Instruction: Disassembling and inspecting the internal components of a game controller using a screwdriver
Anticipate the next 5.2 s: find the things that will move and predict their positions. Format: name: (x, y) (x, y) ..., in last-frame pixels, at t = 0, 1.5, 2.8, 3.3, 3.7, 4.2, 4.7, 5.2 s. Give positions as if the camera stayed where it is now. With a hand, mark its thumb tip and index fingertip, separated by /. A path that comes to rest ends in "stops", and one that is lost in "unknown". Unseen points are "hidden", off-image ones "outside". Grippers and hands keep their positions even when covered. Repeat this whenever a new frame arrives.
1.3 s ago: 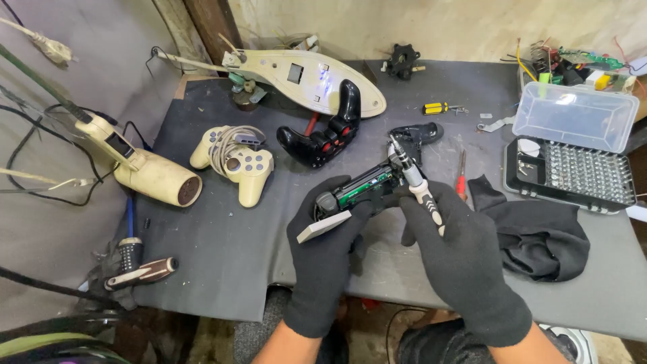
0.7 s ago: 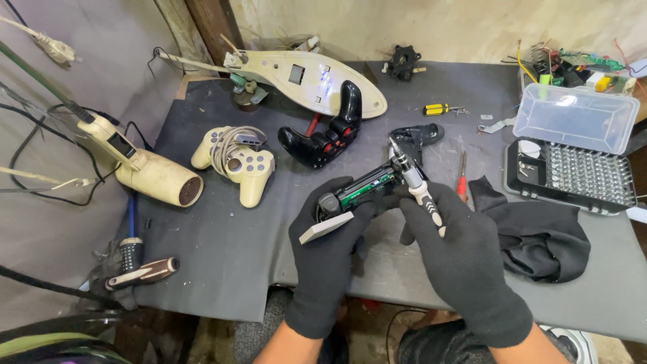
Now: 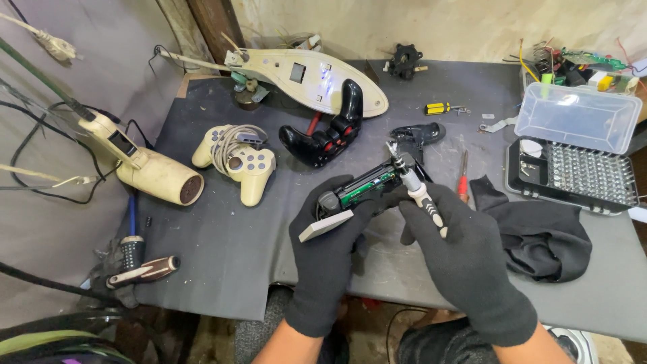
opened black game controller with green circuit board and battery: (361, 191) (328, 178) (335, 180) (336, 179) (334, 180) (344, 181) (350, 184) (366, 194)
white and grey precision screwdriver: (416, 186) (405, 202) (409, 208) (411, 205) (411, 206) (443, 172) (460, 160) (453, 169)
left hand: (369, 205)/(351, 181) (336, 187)/(312, 172) (338, 197)/(318, 176) (339, 195)/(320, 174) (338, 195)/(318, 174) (340, 195)/(321, 175) (345, 198)/(329, 176) (359, 207)/(347, 184)
right hand: (411, 209)/(406, 204) (414, 212)/(420, 198) (407, 221)/(424, 196) (411, 212)/(424, 192) (416, 212)/(425, 196) (486, 175)/(455, 171) (473, 172)/(446, 195) (454, 180)/(439, 201)

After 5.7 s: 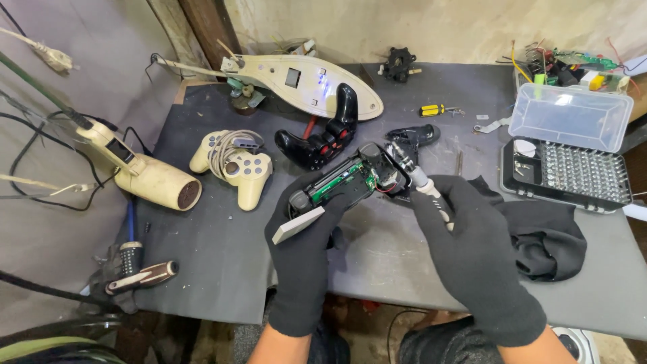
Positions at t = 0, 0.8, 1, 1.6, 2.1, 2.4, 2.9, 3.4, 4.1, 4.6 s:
opened black game controller with green circuit board and battery: (346, 187) (339, 205) (336, 212) (361, 235) (367, 228) (380, 215) (399, 200) (404, 176) (378, 194) (379, 203)
white and grey precision screwdriver: (424, 185) (429, 173) (410, 183) (417, 189) (417, 186) (428, 175) (446, 161) (441, 161) (408, 159) (405, 172)
left hand: (343, 199)/(324, 178) (329, 215)/(319, 191) (326, 223)/(317, 200) (349, 246)/(346, 211) (360, 240)/(353, 212) (379, 225)/(364, 199) (401, 212)/(385, 184) (415, 185)/(400, 160) (376, 203)/(371, 175) (374, 209)/(369, 182)
right hand: (421, 196)/(423, 192) (417, 186)/(424, 221) (397, 199)/(410, 230) (407, 211)/(422, 234) (404, 209)/(412, 226) (407, 207)/(414, 204) (427, 195)/(426, 179) (434, 177)/(421, 141) (397, 170)/(408, 197) (398, 186)/(413, 198)

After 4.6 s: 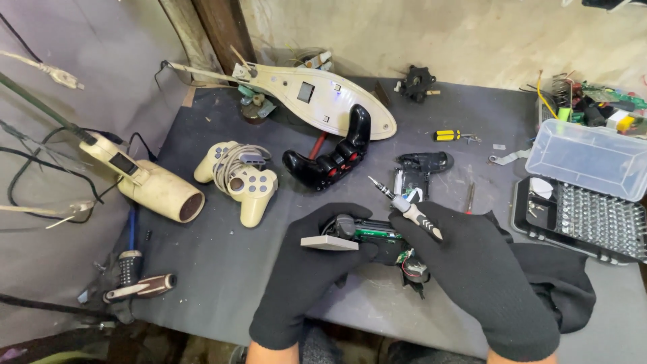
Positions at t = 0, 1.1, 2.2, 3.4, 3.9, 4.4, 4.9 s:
opened black game controller with green circuit board and battery: (378, 241) (359, 224) (339, 215) stops
white and grey precision screwdriver: (407, 209) (434, 190) (431, 190) (369, 230) (360, 227) (350, 229) (351, 226)
left hand: (373, 250)/(370, 221) (353, 233)/(341, 199) (333, 224)/(321, 200) (340, 227)/(330, 207) (336, 224)/(322, 204) (328, 233)/(321, 209) (330, 232)/(318, 207)
right hand: (399, 224)/(414, 236) (421, 201)/(415, 216) (417, 207)/(411, 208) (371, 239)/(366, 212) (374, 237)/(358, 211) (361, 240)/(359, 216) (363, 240)/(357, 212)

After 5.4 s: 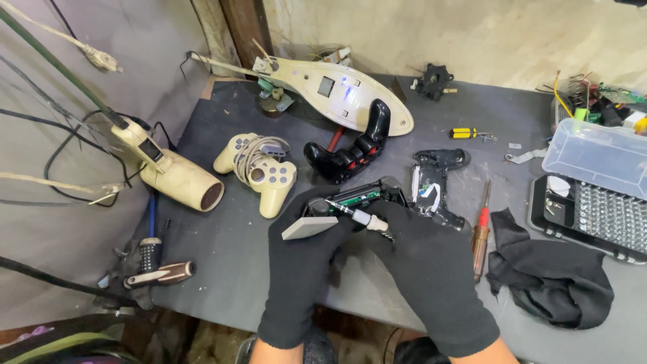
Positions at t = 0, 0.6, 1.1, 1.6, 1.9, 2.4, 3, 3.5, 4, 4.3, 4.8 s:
opened black game controller with green circuit board and battery: (358, 201) (358, 202) (357, 203) (357, 204) (356, 203) (336, 198) (321, 194) (321, 196) (323, 195) (331, 197) (350, 205)
white and grey precision screwdriver: (367, 220) (369, 217) (366, 219) (366, 221) (363, 220) (433, 202) (392, 227) (391, 224) (407, 210) (424, 188) (431, 188)
left hand: (349, 222)/(340, 198) (352, 220)/(340, 194) (349, 222)/(339, 197) (348, 224)/(340, 199) (343, 227)/(339, 199) (336, 206)/(321, 192) (316, 202)/(303, 185) (314, 202)/(303, 195) (319, 199)/(303, 176) (328, 207)/(315, 182) (347, 207)/(330, 186)
right hand: (365, 230)/(377, 210) (375, 233)/(378, 210) (372, 234)/(379, 209) (371, 229)/(374, 210) (364, 231)/(376, 213) (417, 213)/(420, 207) (392, 235)/(404, 257) (391, 232)/(402, 254) (401, 217)/(416, 247) (411, 196)/(421, 228) (413, 195)/(416, 216)

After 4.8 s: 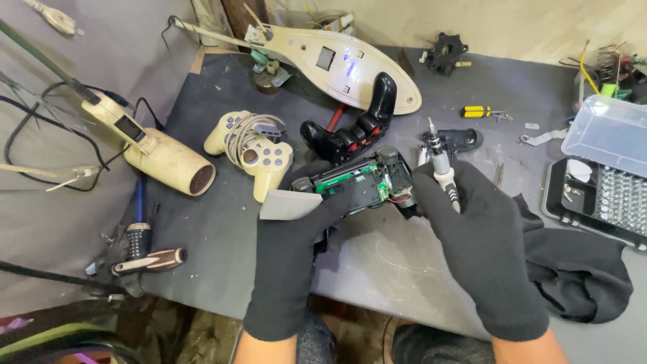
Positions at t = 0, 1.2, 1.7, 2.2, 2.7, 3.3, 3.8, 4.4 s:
opened black game controller with green circuit board and battery: (352, 188) (362, 205) (366, 207) stops
white and grey precision screwdriver: (443, 170) (389, 214) (391, 214) (394, 215) (391, 215) (388, 218) (386, 223) (383, 231)
left hand: (349, 191)/(330, 167) (342, 188)/(347, 175) (350, 190)/(354, 180) stops
right hand: (423, 178)/(425, 202) (379, 227)/(376, 187) (388, 239)/(391, 194) (387, 241)/(391, 199) (384, 236)/(389, 186) (386, 238)/(381, 190) (391, 235)/(384, 195) (379, 243)/(374, 193)

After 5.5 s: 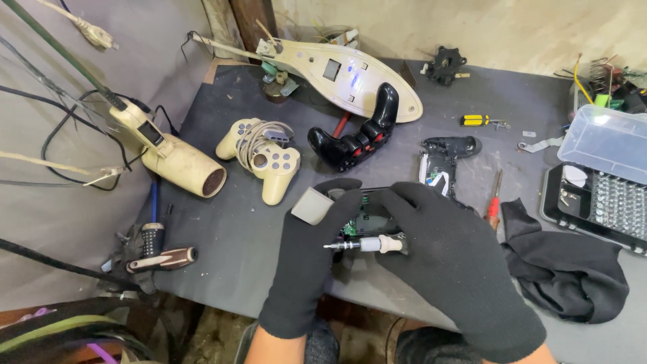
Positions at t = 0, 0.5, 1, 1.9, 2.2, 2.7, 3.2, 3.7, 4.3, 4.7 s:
opened black game controller with green circuit board and battery: (368, 214) (367, 215) (367, 216) (361, 216) (360, 215) (361, 216) (354, 212) (357, 213) (364, 221) (369, 224)
white and grey precision screwdriver: (376, 244) (376, 246) (376, 248) (372, 255) (375, 249) (375, 254) (373, 253) (366, 256) (370, 255) (374, 259)
left hand: (357, 198)/(359, 185) (355, 203)/(359, 186) (354, 205)/(359, 186) (349, 206)/(354, 187) (347, 208)/(354, 185) (346, 206)/(353, 186) (340, 202)/(348, 182) (343, 201)/(349, 184) (357, 209)/(364, 191) (362, 213)/(371, 196)
right hand: (387, 257)/(377, 201) (385, 256)/(376, 198) (388, 260)/(373, 201) (381, 261)/(365, 191) (382, 255)/(363, 194) (377, 249)/(364, 203) (378, 249)/(357, 190) (375, 253)/(355, 190) (368, 254)/(374, 203) (381, 263)/(381, 204)

